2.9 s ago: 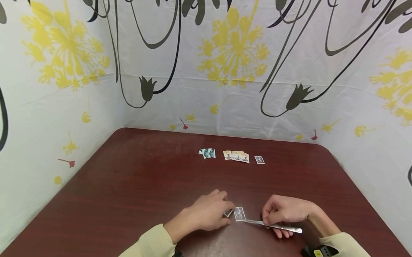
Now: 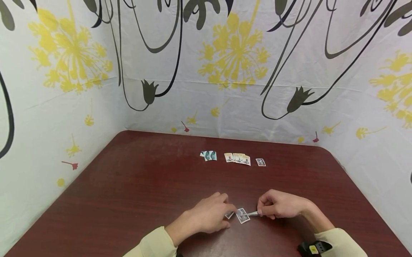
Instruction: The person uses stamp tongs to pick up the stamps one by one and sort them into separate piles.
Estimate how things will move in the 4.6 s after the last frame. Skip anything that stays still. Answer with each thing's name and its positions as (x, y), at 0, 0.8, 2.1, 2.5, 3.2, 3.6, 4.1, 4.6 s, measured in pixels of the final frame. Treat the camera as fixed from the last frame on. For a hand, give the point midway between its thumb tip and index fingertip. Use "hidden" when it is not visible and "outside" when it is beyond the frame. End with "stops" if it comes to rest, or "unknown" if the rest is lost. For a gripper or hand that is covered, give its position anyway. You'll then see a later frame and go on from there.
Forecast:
metal stamp tongs: (269, 212) (269, 211) (272, 205) (276, 201) (284, 191) (286, 185) (288, 180) (288, 176)
gray stamp with white border: (243, 216) (243, 215) (245, 206) (250, 199) (259, 186) (264, 179) (264, 176) (265, 171)
left hand: (237, 221) (236, 219) (230, 214) stops
right hand: (265, 215) (265, 214) (268, 207) (272, 202) (282, 192) (285, 186) (287, 181) (287, 178)

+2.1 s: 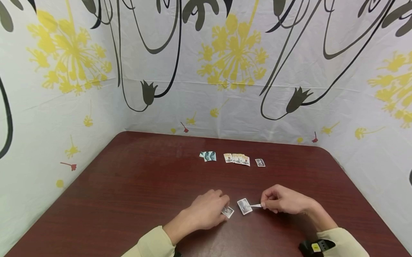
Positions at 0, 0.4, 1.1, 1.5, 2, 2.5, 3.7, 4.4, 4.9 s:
metal stamp tongs: (271, 206) (275, 202) (284, 191) (286, 185) (287, 181) (287, 177) (285, 168) (282, 168) (286, 170)
gray stamp with white border: (245, 206) (249, 200) (259, 187) (263, 179) (263, 176) (265, 172) (264, 162) stops
right hand: (268, 208) (271, 203) (281, 192) (285, 186) (287, 182) (287, 178) (285, 169) (282, 169) (289, 173)

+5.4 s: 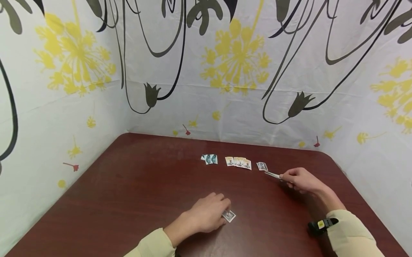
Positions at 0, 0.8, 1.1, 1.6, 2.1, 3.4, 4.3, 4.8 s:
metal stamp tongs: (283, 178) (270, 194) (265, 200) (259, 204) (255, 207) stops
right hand: (285, 180) (272, 196) (267, 201) (260, 206) (256, 209) (256, 210) (251, 212) (251, 211)

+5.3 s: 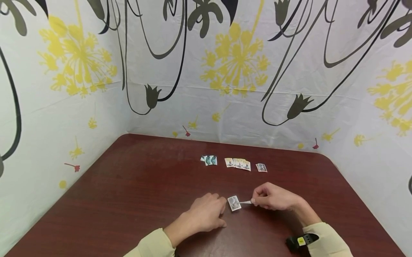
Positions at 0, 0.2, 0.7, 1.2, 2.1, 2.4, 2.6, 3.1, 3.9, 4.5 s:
metal stamp tongs: (260, 201) (265, 199) (275, 192) (282, 187) (290, 172) (286, 169) (285, 169) (285, 168) stops
gray stamp with white border: (234, 203) (239, 199) (251, 190) (259, 183) (269, 168) stops
right hand: (259, 205) (263, 201) (274, 194) (282, 190) (292, 174) stops

